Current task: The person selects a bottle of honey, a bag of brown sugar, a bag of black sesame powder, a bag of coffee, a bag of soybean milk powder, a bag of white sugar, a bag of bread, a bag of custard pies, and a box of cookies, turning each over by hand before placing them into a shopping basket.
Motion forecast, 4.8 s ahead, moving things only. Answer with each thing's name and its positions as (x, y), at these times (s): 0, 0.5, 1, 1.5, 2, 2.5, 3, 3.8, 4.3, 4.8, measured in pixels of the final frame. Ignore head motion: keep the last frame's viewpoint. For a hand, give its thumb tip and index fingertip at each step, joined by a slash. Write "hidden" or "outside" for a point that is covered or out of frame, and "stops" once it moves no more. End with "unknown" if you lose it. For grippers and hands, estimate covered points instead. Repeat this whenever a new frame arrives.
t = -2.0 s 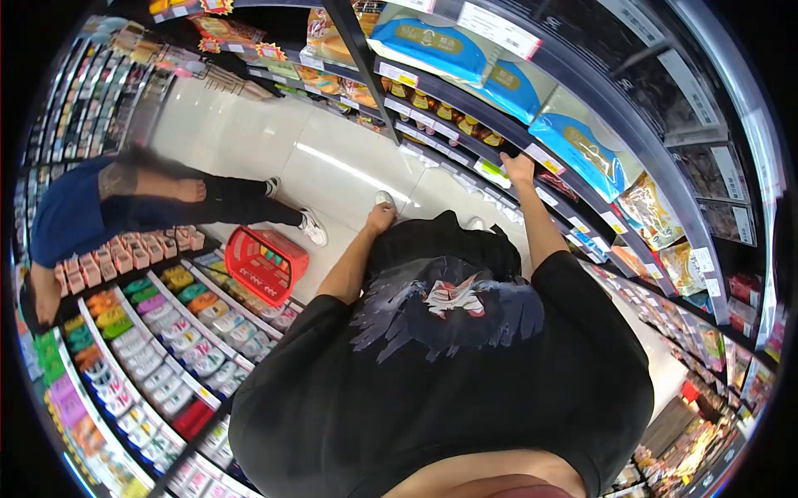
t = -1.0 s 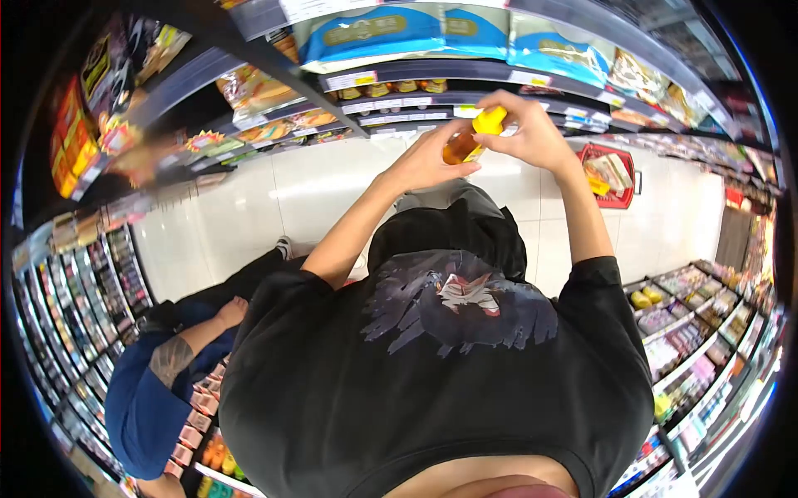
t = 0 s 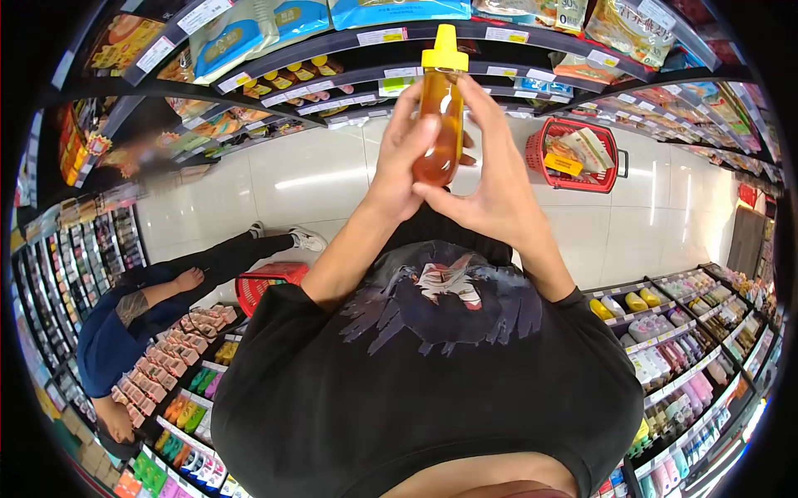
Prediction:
honey bottle with yellow cap: (440, 121) (526, 150) (610, 200) (625, 194) (600, 170) (595, 168) hidden hidden hidden hidden
left hand: (433, 120)/(437, 88) (456, 135)/(460, 106) (597, 182)/(593, 181) (607, 201)/(609, 194) (589, 174)/(587, 172) (587, 201)/(583, 203) (554, 230)/(547, 231) (445, 219)/(446, 219) (379, 189)/(380, 186) (285, 205)/(292, 207)
right hand: (435, 180)/(467, 86) (561, 159)/(500, 122) (615, 200)/(604, 193) (618, 200)/(619, 188) (594, 180)/(597, 173) (597, 215)/(597, 212) (617, 205)/(615, 207) (545, 183)/(549, 184) (481, 136)/(485, 136) (402, 141)/(405, 143)

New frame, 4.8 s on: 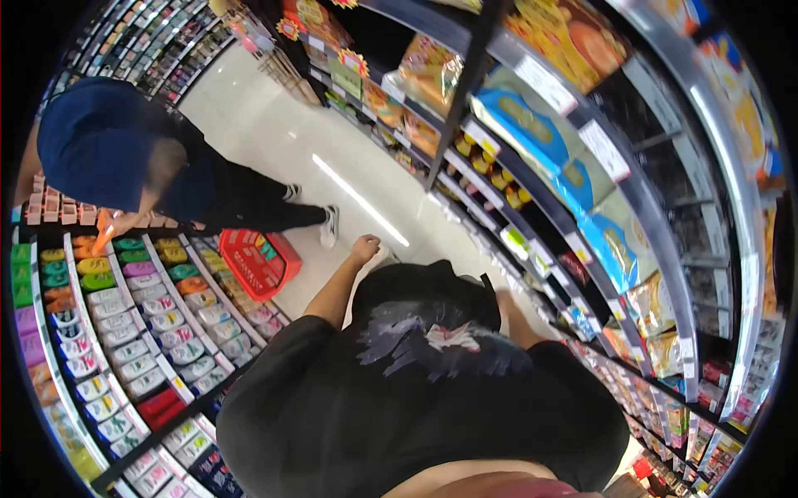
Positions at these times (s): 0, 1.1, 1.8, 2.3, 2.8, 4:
orange and yellow soybean milk powder bag: outside outside outside outside (394, 47) (521, 371)
left hand: (379, 241)/(380, 245) (323, 66)/(330, 67) outside outside (325, 35)/(345, 32) (501, 404)/(517, 381)
right hand: (491, 287)/(490, 289) (347, 70)/(348, 72) outside outside (419, 83)/(451, 69) (481, 426)/(521, 417)

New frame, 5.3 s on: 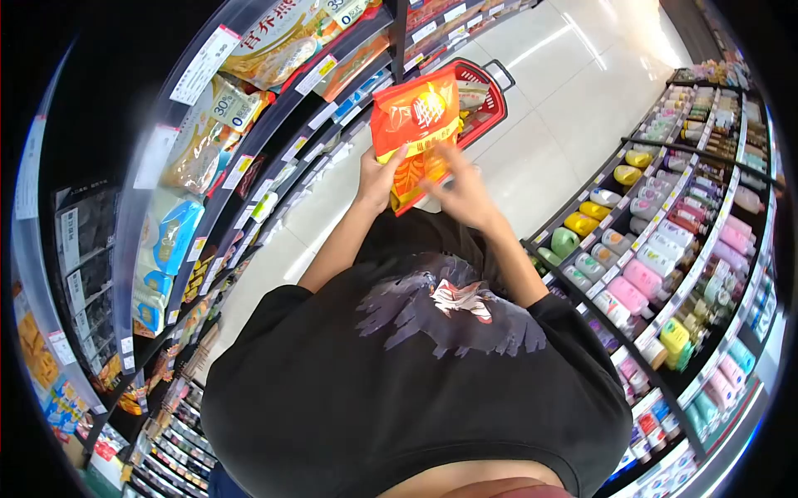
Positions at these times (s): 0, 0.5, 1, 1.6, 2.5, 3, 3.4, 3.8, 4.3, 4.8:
orange and yellow soybean milk powder bag: (416, 134) (500, 131) (456, 121) (430, 124) stops
left hand: (404, 148)/(402, 138) (489, 132)/(483, 123) (445, 127)/(434, 119) (447, 145)/(435, 141) (417, 271)/(417, 268) (382, 292)/(384, 286) (334, 283)/(337, 278) (325, 307)/(329, 304) (292, 315)/(295, 312) (256, 273)/(257, 270)
right hand: (429, 185)/(446, 141) (539, 116)/(528, 105) (485, 108)/(475, 100) (477, 128)/(474, 123) (512, 169)/(514, 172) (466, 189)/(470, 189) (435, 193)/(436, 197) (329, 202)/(334, 199) (324, 238)/(328, 229) (284, 238)/(290, 225)

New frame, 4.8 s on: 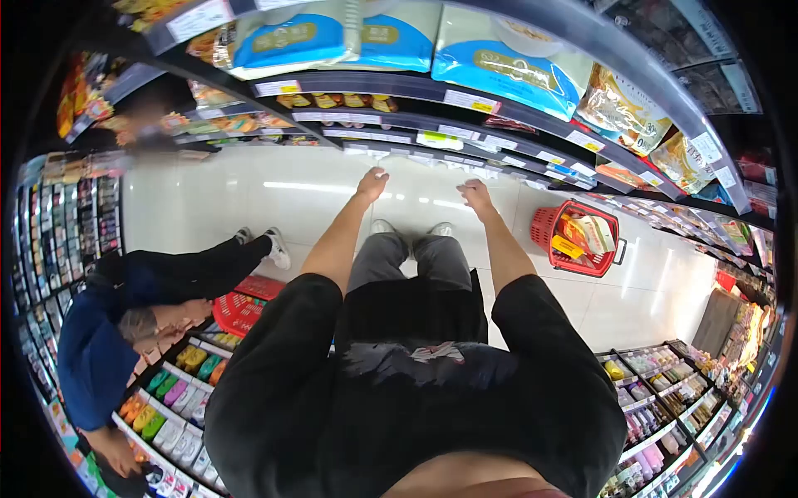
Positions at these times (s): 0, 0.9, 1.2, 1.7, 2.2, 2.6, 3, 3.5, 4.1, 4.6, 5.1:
white and green sugar bag: (439, 139) (421, 140) (434, 191) (514, 281) (624, 339) (620, 283) (601, 259) (601, 284) (569, 264) (566, 243) (566, 243)
left hand: (388, 177)/(383, 173) (419, 153)/(416, 152) (393, 187)/(396, 192) (521, 298)/(524, 273) (655, 362)/(653, 349) (643, 316)/(635, 294) (640, 281)/(635, 271) (636, 300)/(631, 291) (602, 270)/(595, 262) (584, 283)/(577, 279) (571, 299)/(567, 288)
right hand: (458, 189)/(466, 185) (432, 140)/(436, 144) (446, 202)/(445, 199) (537, 305)/(530, 294) (653, 387)/(649, 360) (633, 344)/(648, 323) (655, 308)/(662, 293) (635, 298)/(630, 290) (596, 274)/(592, 275) (604, 283)/(600, 283) (618, 259)/(619, 260)

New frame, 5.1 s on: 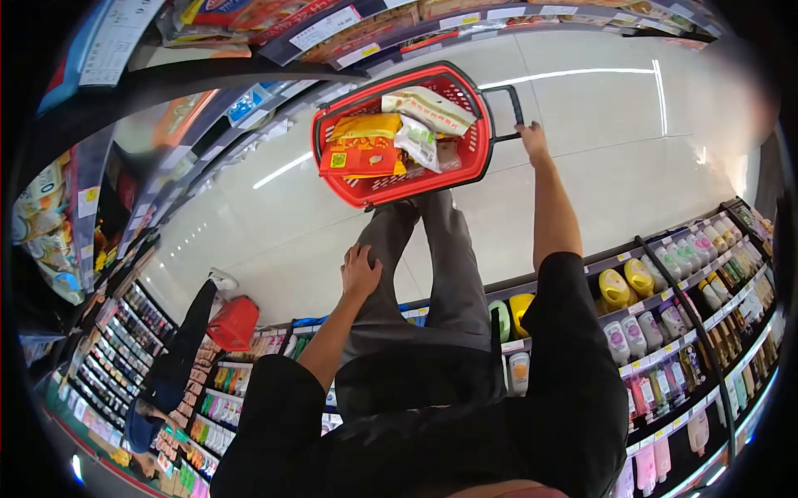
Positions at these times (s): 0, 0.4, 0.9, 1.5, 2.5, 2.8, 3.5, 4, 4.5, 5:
red shopping basket with black handles: (401, 134) (395, 142) (386, 175) (388, 212) (491, 178) (544, 149) (583, 119) (572, 123) stops
left hand: (379, 263)/(368, 246) (396, 245)/(393, 207) (249, 274)/(250, 269) (351, 378)/(347, 374) (627, 215)/(611, 218) (673, 163)/(659, 170) (600, 158)/(586, 175) (680, 93)/(648, 74) unknown
right hand: (518, 124)/(531, 121) (502, 162)/(506, 152) (402, 305)/(407, 288) (574, 338)/(568, 339) (705, 242)/(697, 240) (737, 197)/(732, 197) (754, 165)/(750, 165) unknown

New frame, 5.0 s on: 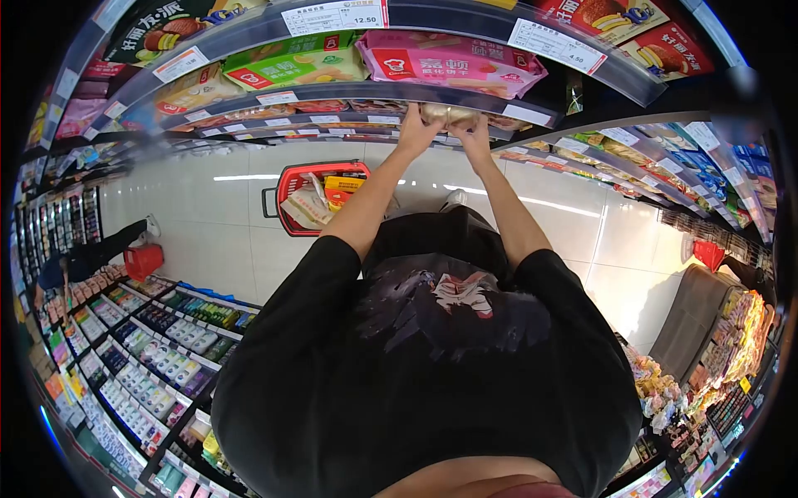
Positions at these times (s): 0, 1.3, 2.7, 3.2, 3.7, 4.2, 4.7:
bread in clear bag with pink label: (448, 117) (428, 160) (468, 292) (379, 272) (328, 260) (299, 220) (303, 201)
left hand: (443, 120)/(426, 102) (344, 161)/(393, 143) (416, 347)/(411, 276) (376, 284)/(398, 260) (285, 264)/(310, 255) (285, 222)/(293, 222) (300, 217)/(296, 219)
right hand: (451, 128)/(467, 110) (503, 142)/(483, 157) (502, 360)/(518, 272) (454, 351)/(481, 272) (341, 245)/(330, 238) (284, 209)/(310, 200) (304, 218)/(313, 198)

